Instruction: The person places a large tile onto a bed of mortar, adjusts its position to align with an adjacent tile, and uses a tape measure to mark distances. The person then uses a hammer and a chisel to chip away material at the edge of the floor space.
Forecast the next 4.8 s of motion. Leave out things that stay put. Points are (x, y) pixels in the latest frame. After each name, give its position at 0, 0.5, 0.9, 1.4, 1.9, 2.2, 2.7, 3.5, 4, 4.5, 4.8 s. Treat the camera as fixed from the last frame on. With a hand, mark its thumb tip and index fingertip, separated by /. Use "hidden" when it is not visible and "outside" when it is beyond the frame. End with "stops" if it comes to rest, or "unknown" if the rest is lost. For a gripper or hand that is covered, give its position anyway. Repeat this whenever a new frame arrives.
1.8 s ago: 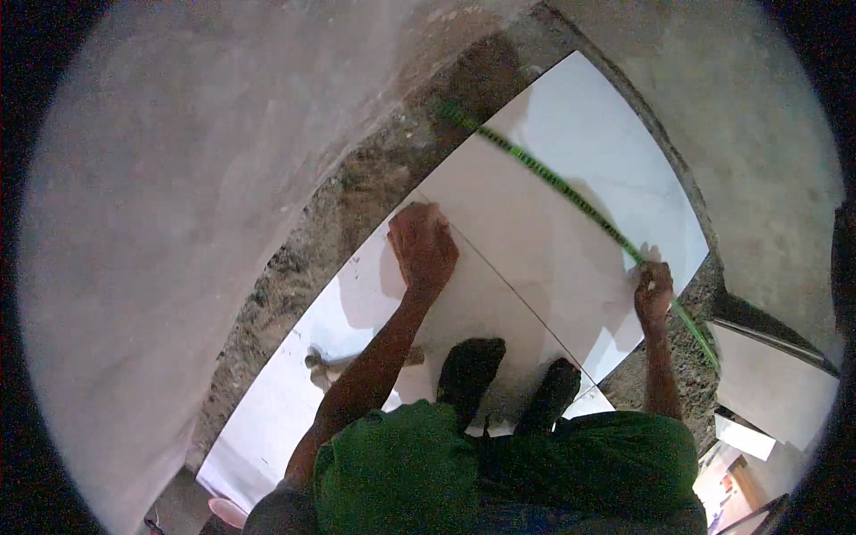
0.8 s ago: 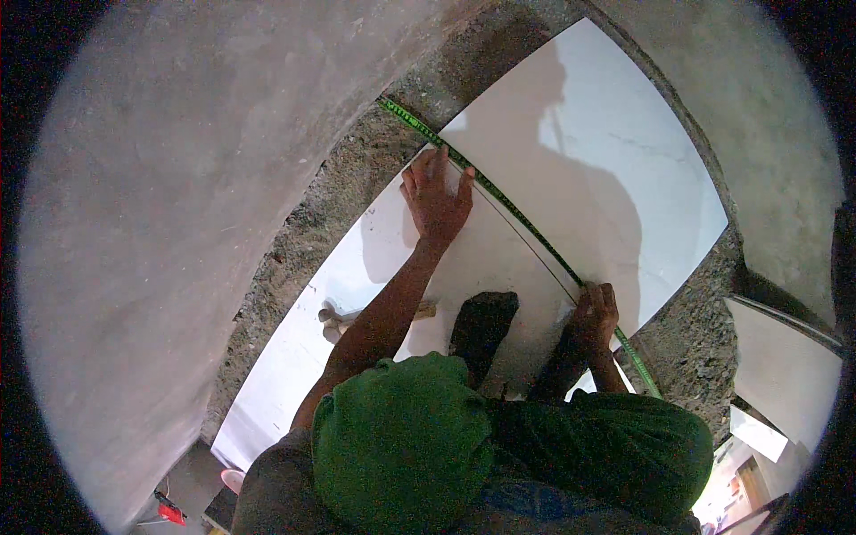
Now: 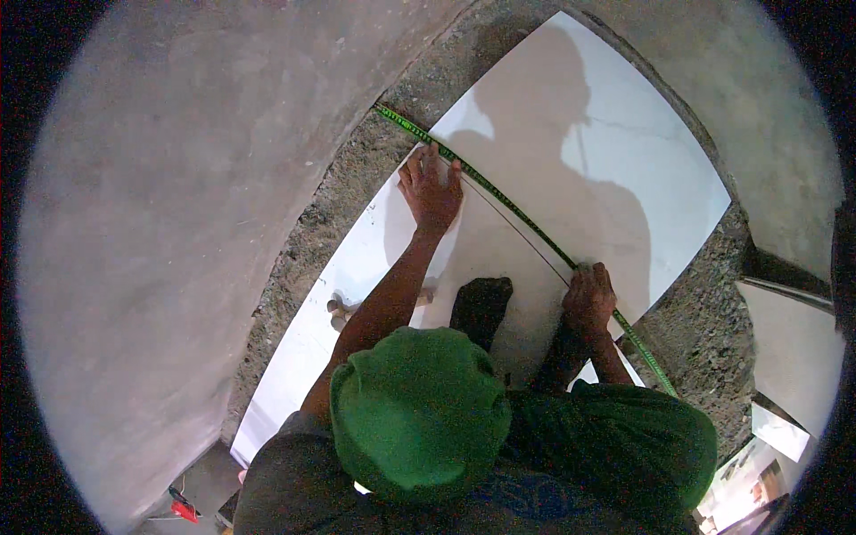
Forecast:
green measuring tape strip: (524, 218) (522, 225) (519, 218) (514, 219) (515, 230) (518, 224) (512, 211) (521, 216) (515, 208) (519, 211) (588, 209)
left hand: (456, 164)/(434, 147) (461, 174)/(441, 152) (464, 177)/(444, 155) (470, 185)/(447, 158) (465, 185)/(449, 164) (452, 182)/(439, 164) (432, 185)/(425, 166) stops
right hand: (581, 276)/(583, 271) (577, 285)/(578, 280) (586, 293)/(590, 284) (592, 304)/(594, 291) (587, 312)/(591, 305) (593, 308)/(599, 297) (584, 293)/(586, 289) (589, 303)/(596, 300) (586, 291)/(590, 293) (589, 298)/(594, 294) (638, 290)/(638, 288)

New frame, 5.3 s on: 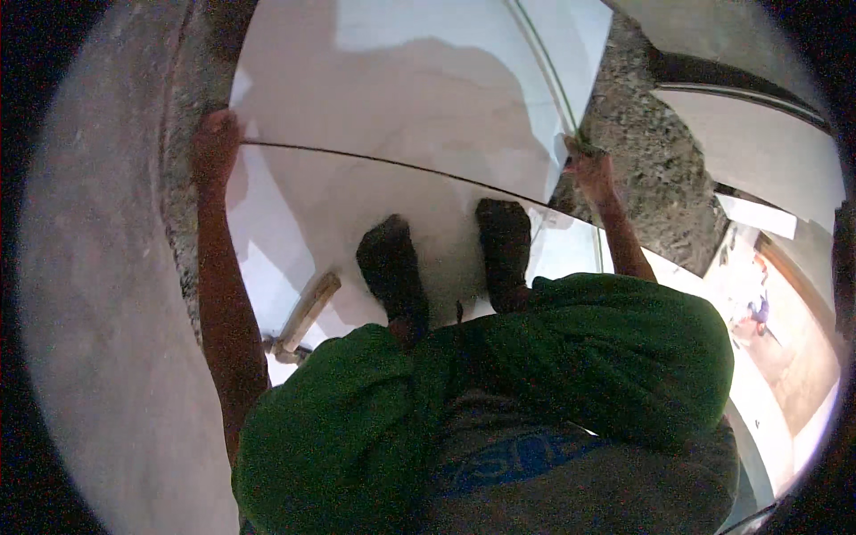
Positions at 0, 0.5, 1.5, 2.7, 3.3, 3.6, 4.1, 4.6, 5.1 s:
green measuring tape strip: (559, 96) (551, 72) (533, 76) (521, 67) outside outside outside (433, 115) (366, 142)
large white tile: (415, 67) (421, 66) (406, 51) (398, 37) stops
left hand: (220, 129)/(215, 114) (231, 110)/(230, 117) (215, 157)/(215, 149) (225, 156)/(222, 148) (236, 160)/(226, 156) (235, 161)/(227, 157) (236, 159)/(227, 155) (234, 160)/(227, 155) (361, 355)/(362, 332)
right hand: (571, 143)/(569, 145) (568, 140)/(573, 164) (570, 157)/(578, 166) (579, 148)/(580, 153) outside outside outside (509, 140)/(536, 154) (444, 161)/(471, 165)

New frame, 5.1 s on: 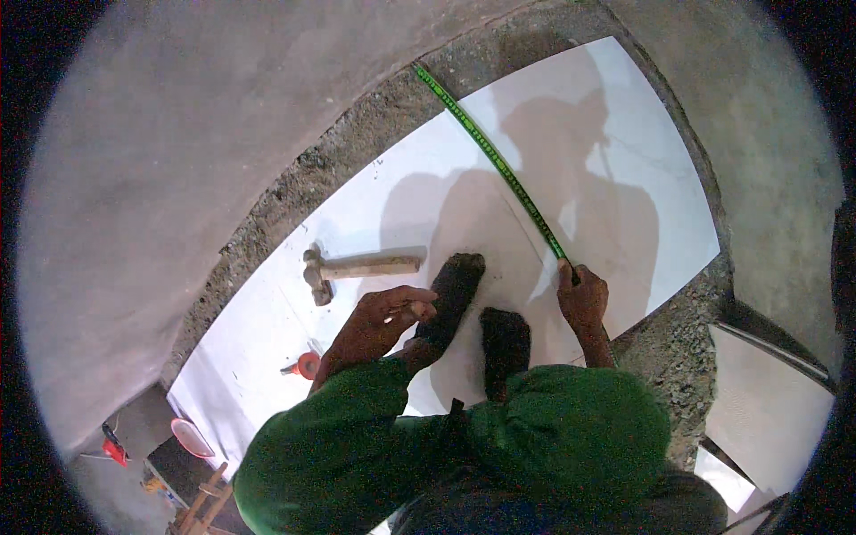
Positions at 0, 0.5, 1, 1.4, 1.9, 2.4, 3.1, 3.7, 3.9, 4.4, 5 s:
green measuring tape strip: (530, 207) (523, 199) (519, 203) (523, 201) (508, 168) (512, 170) (507, 169) (509, 158) (507, 158) (449, 221) (356, 294)
left hand: (425, 314)/(434, 304) (374, 390)/(384, 380) (377, 363)/(385, 356) (386, 348)/(395, 347) (339, 331)/(348, 336) (327, 328)/(336, 335) (327, 328)/(335, 336) (373, 333)/(380, 341) (368, 328)/(377, 336) (359, 341)/(369, 344) (348, 405)/(358, 403)
right hand: (563, 261)/(572, 280) (558, 271)/(568, 285) (555, 265)/(564, 280) (555, 262)/(564, 278) (531, 207)/(536, 214) (536, 207)/(536, 210) (531, 206)/(528, 197) (537, 208)/(534, 202) (535, 207)/(534, 203) (491, 264)/(491, 268) (383, 302)/(394, 305)

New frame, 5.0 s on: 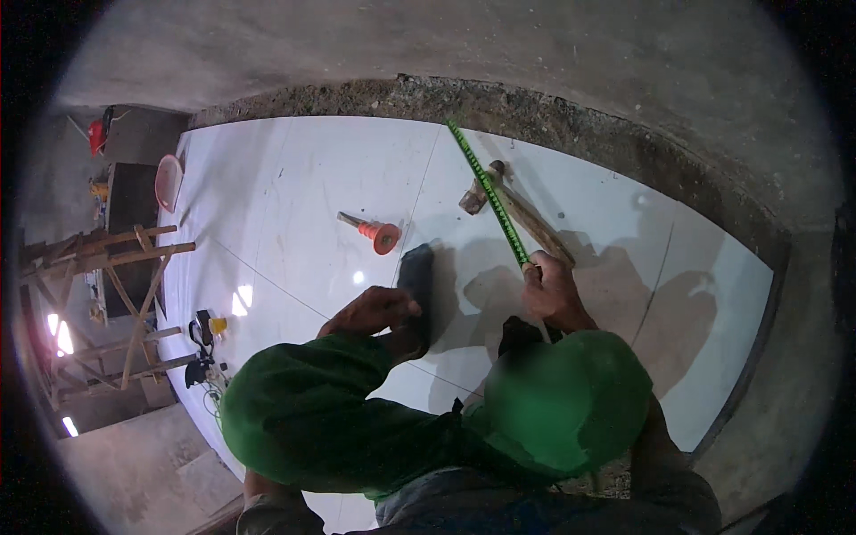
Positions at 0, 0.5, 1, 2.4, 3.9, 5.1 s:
green measuring tape strip: (512, 238) (483, 264) (351, 117) (413, 252) (445, 146) (424, 208)
left hand: (412, 313)/(416, 317) (399, 259)/(398, 260) (364, 164)/(378, 162) (402, 260)/(418, 269) (439, 153)/(436, 157) (436, 163)/(435, 169)
right hand: (528, 266)/(530, 277) (510, 281)/(516, 279) (339, 143)/(313, 122) (481, 165)/(479, 148) (502, 215)/(500, 183) (608, 203)/(629, 187)

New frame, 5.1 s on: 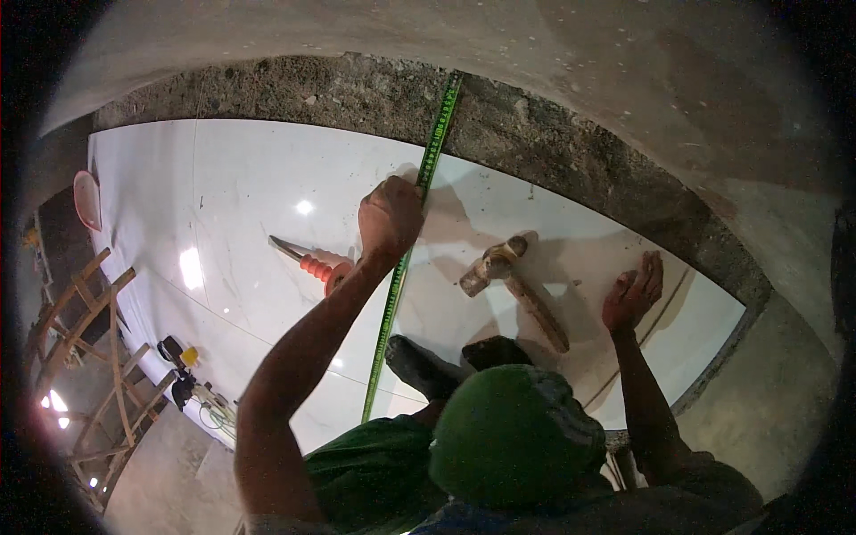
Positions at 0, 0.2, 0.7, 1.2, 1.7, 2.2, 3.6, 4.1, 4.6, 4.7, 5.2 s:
green measuring tape strip: (404, 262) (418, 202) (413, 181) (398, 185) (409, 168) (414, 167) (398, 285) (318, 302) (265, 300) stops
left hand: (414, 194)/(410, 197) (422, 194)/(417, 194) (415, 191)/(417, 187) (408, 191)/(404, 189) (414, 184)/(409, 189) (419, 179)/(412, 183) (390, 320)/(377, 308) (322, 360)/(320, 349) (280, 389)/(276, 389) (253, 355)/(248, 353) (320, 255)/(318, 276)

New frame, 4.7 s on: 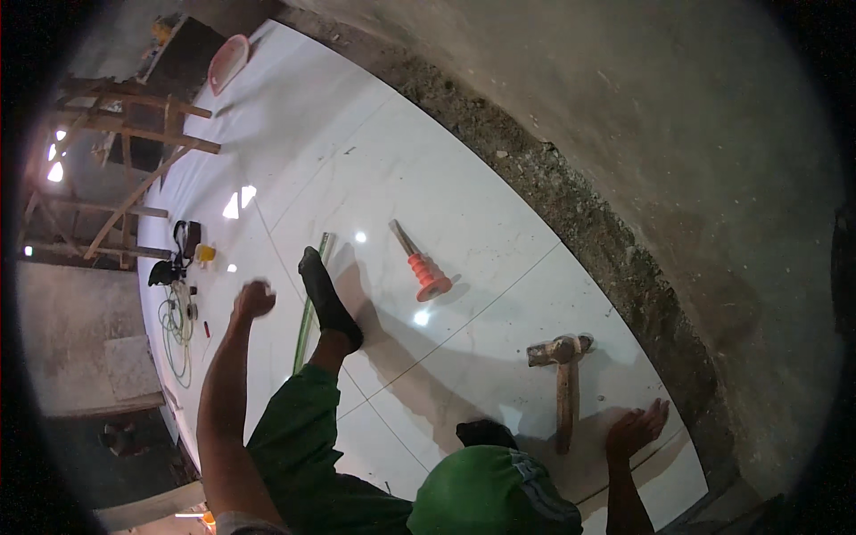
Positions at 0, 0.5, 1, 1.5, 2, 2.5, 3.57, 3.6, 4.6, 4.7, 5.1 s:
wooden-handled ball-peen hammer: (567, 388) (567, 388) (565, 380) (570, 353) (513, 327) (475, 302) (468, 263) (492, 242) (448, 259) (499, 222) (496, 200)
chisel with orange grip: (421, 266) (420, 266) (479, 178) (468, 157) (498, 153) (501, 164) (505, 172) (507, 172) (515, 167) stops
left hand: (271, 299)/(266, 293) (420, 265)/(399, 281) (457, 223)/(458, 200) (482, 167)/(473, 179) (505, 161)/(504, 175) (509, 170)/(510, 176) (524, 165)/(520, 175) (524, 165)/(522, 175) (528, 155)/(534, 170) (532, 156)/(535, 173) (529, 165)/(525, 175)
right hand: (640, 408)/(660, 397) (641, 405)/(664, 397) (557, 403)/(581, 391) (560, 385)/(575, 385) (513, 347)/(524, 339) (473, 325)/(494, 306) (466, 278)/(482, 264) (470, 279)/(488, 270) (456, 261)/(465, 241) (483, 257)/(501, 248) (478, 225)/(500, 217)

